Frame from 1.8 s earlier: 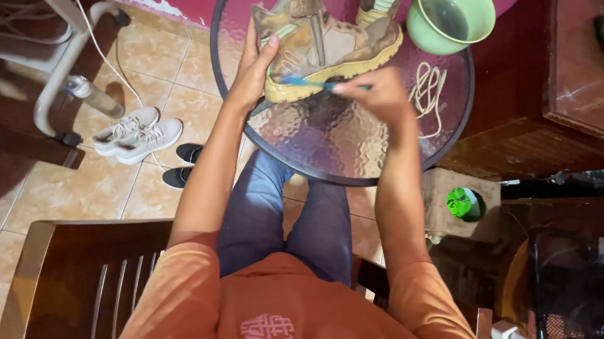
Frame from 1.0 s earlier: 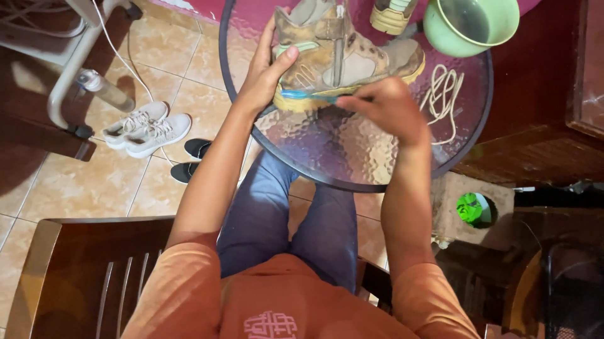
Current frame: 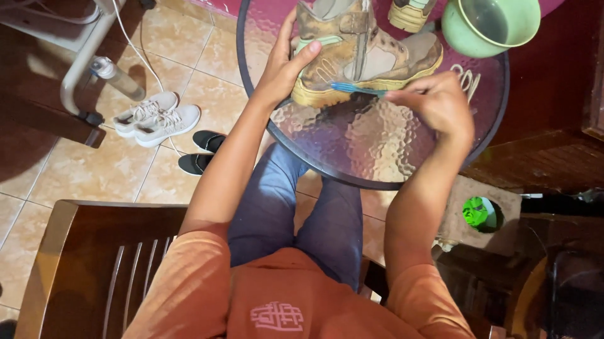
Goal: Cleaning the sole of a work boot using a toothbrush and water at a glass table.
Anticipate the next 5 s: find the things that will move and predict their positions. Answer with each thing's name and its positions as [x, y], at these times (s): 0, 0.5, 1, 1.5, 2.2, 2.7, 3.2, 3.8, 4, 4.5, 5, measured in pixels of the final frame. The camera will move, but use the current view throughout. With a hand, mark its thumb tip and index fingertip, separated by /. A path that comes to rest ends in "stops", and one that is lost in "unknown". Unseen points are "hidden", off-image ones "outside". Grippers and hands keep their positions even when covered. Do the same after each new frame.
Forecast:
tan work boot with yellow sole: [361, 53] [362, 53] [358, 48] [357, 45] [353, 42] [353, 40] [345, 32] [335, 29] stops
blue toothbrush: [372, 91] [346, 93] [365, 81] [383, 56] [374, 71] [357, 63] [380, 50] [408, 38] [406, 44] [406, 43] [366, 64]
left hand: [315, 46]/[296, 8] [316, 42]/[296, 8] [309, 36]/[290, 5] [308, 36]/[285, 7] [303, 31]/[279, 8] [304, 31]/[277, 11] [309, 34]/[269, 3] [301, 26]/outside [301, 25]/outside stops
right hand: [385, 95]/[390, 97] [360, 96]/[369, 105] [377, 87]/[383, 91] [398, 66]/[398, 77] [388, 78]/[419, 101] [372, 75]/[384, 101] [396, 65]/[391, 79] [419, 57]/[420, 86] [417, 62]/[418, 88] [417, 58]/[412, 83] [378, 75]/[401, 97]

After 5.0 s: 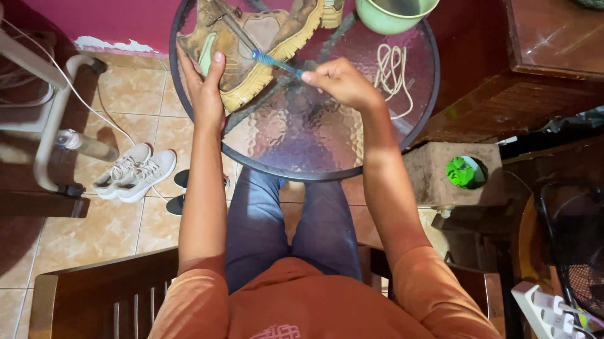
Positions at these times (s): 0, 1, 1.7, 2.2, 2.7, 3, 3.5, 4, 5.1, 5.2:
tan work boot with yellow sole: [251, 45] [254, 47] [255, 48] [257, 47] [265, 49] [259, 49] [270, 58] [273, 61] [273, 64] [272, 68]
blue toothbrush: [288, 69] [287, 55] [277, 63] [303, 27] [414, 7] outside [432, 22] [373, 78] [295, 80] [302, 80]
left hand: [220, 54]/[176, 39] [221, 54]/[175, 36] [222, 56]/[178, 36] [225, 57]/[179, 25] [226, 57]/[192, 31] [221, 54]/[179, 26] [245, 68]/[196, 32] [236, 70]/[209, 39] [241, 75]/[206, 32] [245, 75]/[207, 30]
right hand: [302, 75]/[330, 89] [303, 67]/[320, 86] [292, 73]/[314, 91] [319, 43]/[325, 53] [424, 2]/[433, 0] outside [445, 27]/[446, 28] [387, 105]/[383, 97] [300, 103]/[303, 110] [306, 104]/[309, 112]

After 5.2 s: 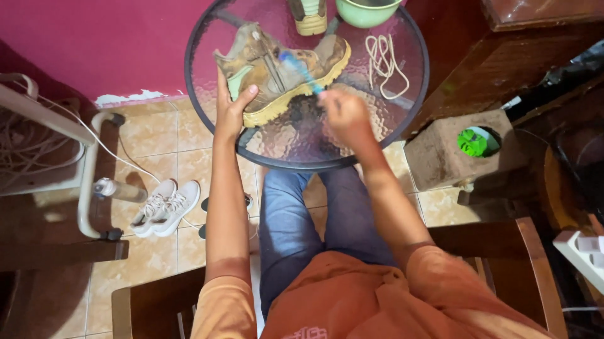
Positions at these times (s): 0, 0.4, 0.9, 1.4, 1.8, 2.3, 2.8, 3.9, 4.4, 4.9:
tan work boot with yellow sole: [279, 75] [280, 76] [277, 73] [274, 69] stops
blue toothbrush: [308, 78] [306, 86] [295, 75] [286, 73] [304, 82] [294, 95] [288, 82] [278, 75] [276, 75] [265, 95]
left hand: [257, 86]/[219, 57] [257, 89]/[219, 61] [258, 81]/[219, 59] [252, 79]/[218, 62] [251, 76]/[219, 60] [245, 77]/[214, 65] [246, 80]/[217, 66] [245, 80]/[215, 66] [245, 81]/[215, 63] [230, 75]/[217, 62]
right hand: [316, 98]/[319, 105] [320, 97]/[332, 108] [307, 94]/[309, 98] [300, 92]/[303, 96] [316, 98]/[320, 101] [307, 113]/[310, 122] [303, 100]/[305, 108] [294, 92]/[300, 99] [292, 92]/[297, 99] [280, 108]/[285, 110]

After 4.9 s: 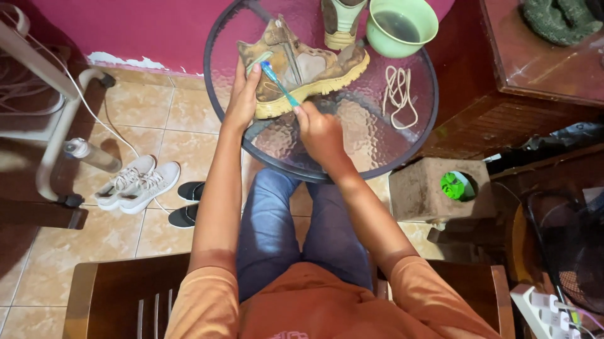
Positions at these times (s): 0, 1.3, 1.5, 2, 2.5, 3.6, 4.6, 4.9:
blue toothbrush: [285, 92] [300, 104] [301, 114] [292, 118] [281, 113] [308, 119] [348, 95] [361, 94]
left hand: [257, 64]/[244, 48] [258, 64]/[245, 49] [256, 63]/[243, 50] [255, 63]/[240, 53] [257, 63]/[245, 50] [256, 65]/[243, 51] [271, 74]/[246, 51] [272, 73]/[247, 53]
right hand: [298, 109]/[301, 112] [316, 120]/[314, 129] [313, 130]/[313, 134] [304, 134]/[306, 141] [295, 129]/[302, 137] [325, 129]/[320, 133] [356, 112]/[357, 128] [368, 110]/[367, 124]

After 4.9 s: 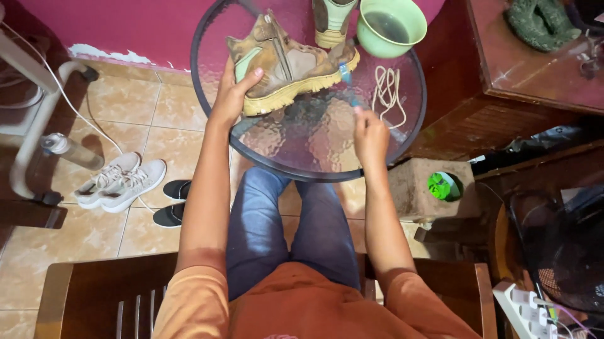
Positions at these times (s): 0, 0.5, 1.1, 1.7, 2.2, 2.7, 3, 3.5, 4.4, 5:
blue toothbrush: [351, 94] [355, 91] [320, 106] [333, 94] [316, 101] [304, 107] [323, 106] [322, 105] [334, 105] [311, 103]
right hand: [358, 111]/[357, 124] [363, 109]/[359, 116] [329, 122]/[335, 133] [342, 111]/[345, 125] [325, 117]/[327, 130] [315, 119]/[322, 140] [332, 113]/[339, 128] [331, 111]/[329, 114] [344, 110]/[349, 120] [321, 104]/[343, 124]

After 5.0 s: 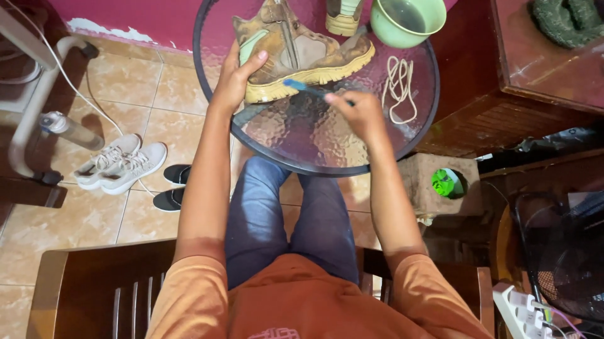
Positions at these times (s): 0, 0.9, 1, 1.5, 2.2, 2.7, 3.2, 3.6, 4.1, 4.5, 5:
blue toothbrush: [318, 92] [313, 90] [324, 89] [307, 91] [300, 91] [305, 93] [291, 98] [283, 102] [293, 102] [292, 104] [307, 103]
right hand: [328, 94]/[350, 117] [323, 92]/[345, 112] [336, 90]/[370, 109] [317, 90]/[346, 108] [308, 88]/[349, 102] [314, 91]/[339, 104] [296, 96]/[335, 109] [287, 102]/[326, 108] [302, 104]/[327, 118] [302, 106]/[333, 117] [314, 106]/[340, 121]

